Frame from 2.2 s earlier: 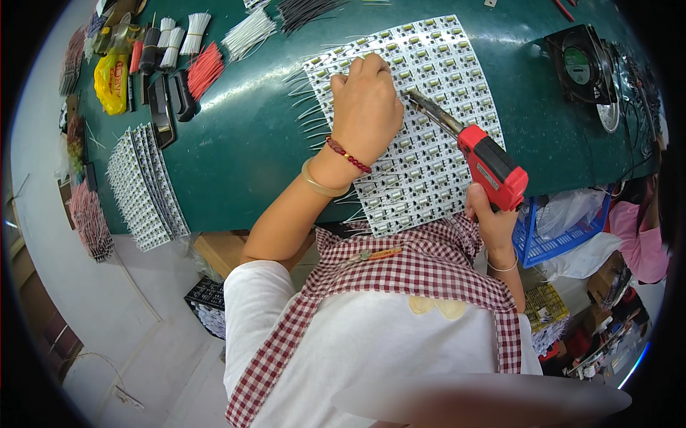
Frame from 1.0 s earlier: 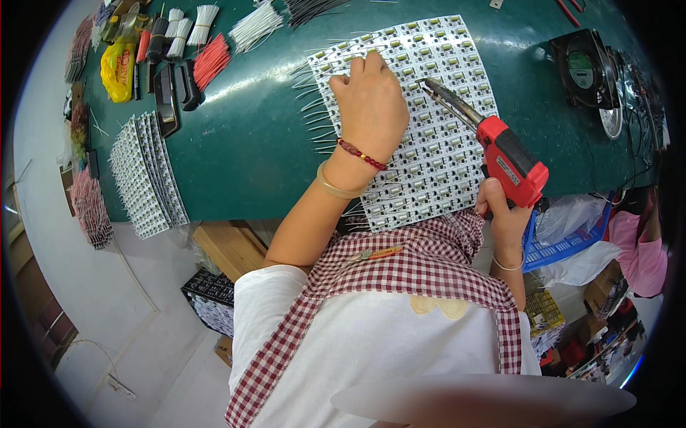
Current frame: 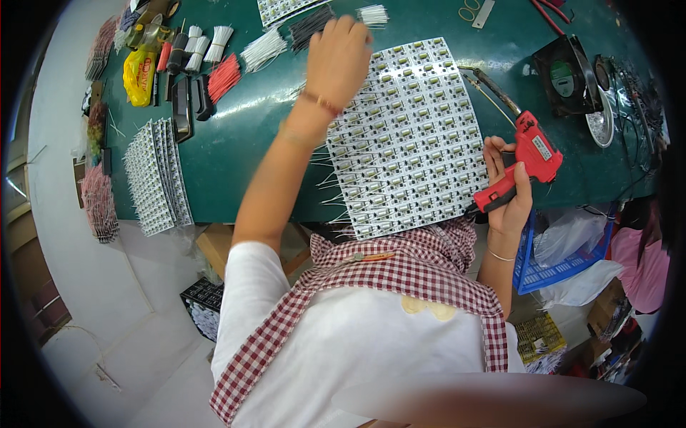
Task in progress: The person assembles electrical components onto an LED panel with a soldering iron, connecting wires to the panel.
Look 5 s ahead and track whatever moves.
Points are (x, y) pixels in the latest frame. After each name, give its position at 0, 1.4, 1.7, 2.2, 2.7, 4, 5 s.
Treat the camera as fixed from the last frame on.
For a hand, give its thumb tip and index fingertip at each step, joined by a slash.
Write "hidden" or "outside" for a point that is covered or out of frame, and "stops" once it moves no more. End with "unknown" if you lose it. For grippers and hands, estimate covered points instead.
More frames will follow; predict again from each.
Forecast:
red soldering gun: (531, 146) (528, 143) (533, 145) (546, 146) (487, 128) (439, 188) (476, 178)
small bunch of short white wires: hidden hidden hidden (375, 10) (454, 159) (416, 213) (435, 200)
left hand: (365, 50)/(366, 40) (374, 25)/(369, 21) (370, 20)/(367, 19) (373, 23)/(376, 21) (445, 163)/(447, 165) (406, 221)/(408, 217) (424, 201)/(428, 194)
right hand: (522, 164)/(509, 146) (517, 160)/(505, 146) (523, 163)/(510, 148) (534, 166)/(522, 147) (453, 160)/(467, 154) (413, 221)/(433, 199) (441, 204)/(445, 199)

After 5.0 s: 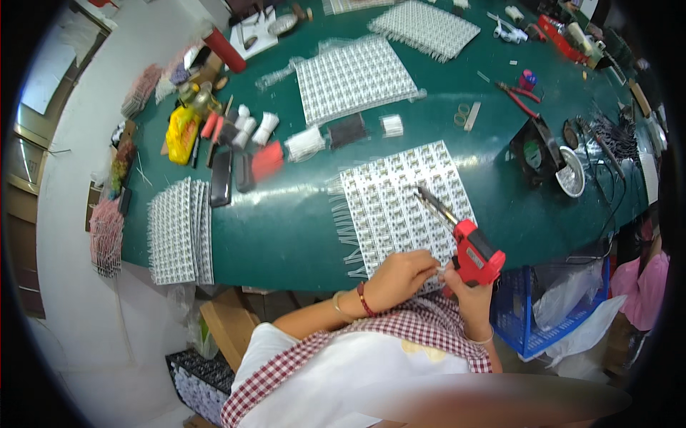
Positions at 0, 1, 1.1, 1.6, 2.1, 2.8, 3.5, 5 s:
red soldering gun: (473, 245) (486, 244) (480, 249) (470, 251) (468, 254) (465, 258) (467, 254) (474, 242)
small bunch of short white wires: (442, 267) (405, 210) (407, 208) (407, 205) (407, 206) (407, 207) (407, 206) (443, 244)
left hand: (432, 271)/(435, 265) (387, 219)/(398, 211) (387, 218)/(401, 210) (387, 216)/(400, 208) (384, 213)/(399, 208) (385, 215)/(400, 208) (387, 214)/(400, 207) (421, 252)/(437, 242)
right hand: (447, 268)/(450, 266) (474, 264)/(466, 282) (462, 271)/(463, 279) (458, 271)/(457, 273) (453, 274)/(456, 278) (447, 282)/(455, 273) (453, 274)/(453, 279) (444, 267)/(453, 251)

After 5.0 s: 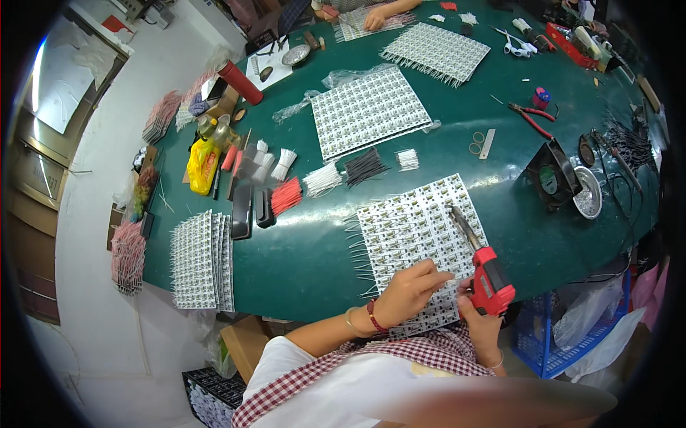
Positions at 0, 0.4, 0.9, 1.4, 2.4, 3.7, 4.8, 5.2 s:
red soldering gun: (488, 273) (491, 274) (483, 278) (476, 284) (466, 278) (471, 286) (483, 275) (517, 276)
small bunch of short white wires: (458, 277) (463, 288) (461, 290) (456, 295) (439, 297) (449, 304) (454, 299) (418, 262)
left hand: (436, 285)/(451, 276) (453, 292)/(459, 286) (453, 295)/(457, 289) (450, 298)/(453, 292) (435, 296)/(436, 295) (446, 305)/(444, 305) (447, 301)/(447, 298) (415, 266)/(414, 264)
right hand: (459, 299)/(467, 283) (462, 297)/(474, 283) (461, 298)/(477, 281) (456, 302)/(471, 282) (446, 303)/(455, 291) (450, 309)/(461, 292) (459, 298)/(463, 296) (506, 297)/(501, 280)

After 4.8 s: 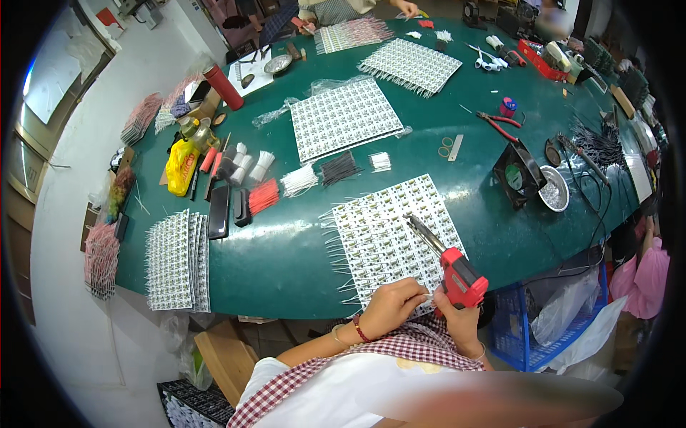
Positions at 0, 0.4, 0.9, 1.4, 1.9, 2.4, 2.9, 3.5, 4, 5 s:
red soldering gun: (458, 271) (491, 269) (480, 275) (460, 287) (462, 290) (473, 284) (466, 293) (463, 295) (466, 299) (470, 298)
small bunch of short white wires: (430, 295) (392, 262) (392, 251) (396, 248) (398, 246) (397, 247) (399, 249) (398, 250) (399, 249) (390, 254)
left hand: (423, 298)/(423, 295) (390, 266)/(389, 264) (377, 262)/(386, 253) (382, 259)/(394, 249) (384, 260)/(393, 248) (385, 259)/(394, 248) (382, 261)/(394, 249) (381, 259)/(394, 250) (382, 261)/(394, 250) (377, 257)/(387, 250)
right hand: (435, 294)/(439, 292) (482, 289)/(475, 275) (476, 295)/(466, 284) (451, 305)/(449, 313) (450, 307)/(451, 316) (458, 303)/(458, 292) (453, 313)/(453, 302) (451, 313)/(449, 322) (450, 319)/(450, 324) (453, 318)/(452, 315)

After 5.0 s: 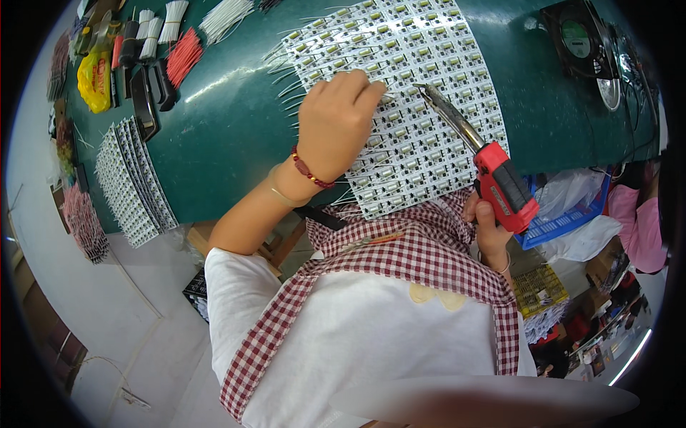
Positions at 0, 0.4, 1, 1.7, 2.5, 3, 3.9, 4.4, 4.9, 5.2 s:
red soldering gun: (499, 178) (495, 179) (488, 179) (496, 189) (490, 194) (493, 192) (501, 193) (496, 194) (496, 198) (490, 197)
small bunch of short white wires: (386, 97) (400, 101) (402, 100) (403, 105) (405, 109) (406, 108) (393, 109) (409, 117) stops
left hand: (364, 101)/(380, 91) (378, 121)/(390, 104) (384, 115)/(398, 102) (381, 120)/(396, 106) (381, 120)/(398, 109) (383, 121)/(398, 109) (367, 125)/(389, 109) (385, 132)/(404, 119) stops
right hand: (476, 204)/(472, 192) (474, 207)/(469, 200) (468, 201)/(467, 202) (472, 213)/(467, 206) (466, 216)/(465, 205) (468, 217)/(464, 209) (476, 217)/(470, 208) (471, 221)/(466, 211) (467, 220)/(467, 209) (462, 217)/(465, 205)

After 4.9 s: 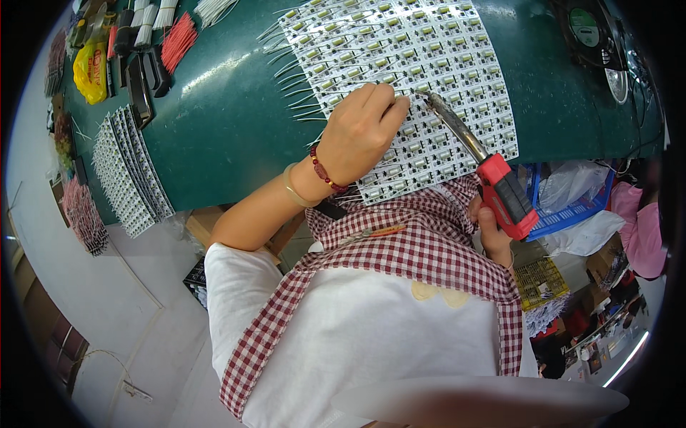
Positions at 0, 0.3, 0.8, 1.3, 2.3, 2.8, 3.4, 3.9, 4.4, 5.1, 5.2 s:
small bunch of short white wires: (413, 98) (413, 99) (413, 99) (412, 99) (416, 106) (414, 105) (414, 105) (403, 109) (402, 114) (409, 105) (409, 106)
left hand: (389, 114)/(406, 101) (390, 114)/(408, 101) (392, 114)/(407, 103) (392, 114)/(405, 101) (393, 115)/(406, 105) (394, 118)/(408, 105) (395, 118)/(408, 105) (378, 118)/(396, 106) (383, 110)/(391, 106) (384, 119)/(396, 109) (384, 113)/(398, 109)
right hand: (471, 209)/(471, 198) (466, 206)/(469, 193) (479, 211)/(475, 201) (464, 206)/(468, 194) (472, 216)/(471, 210) stops

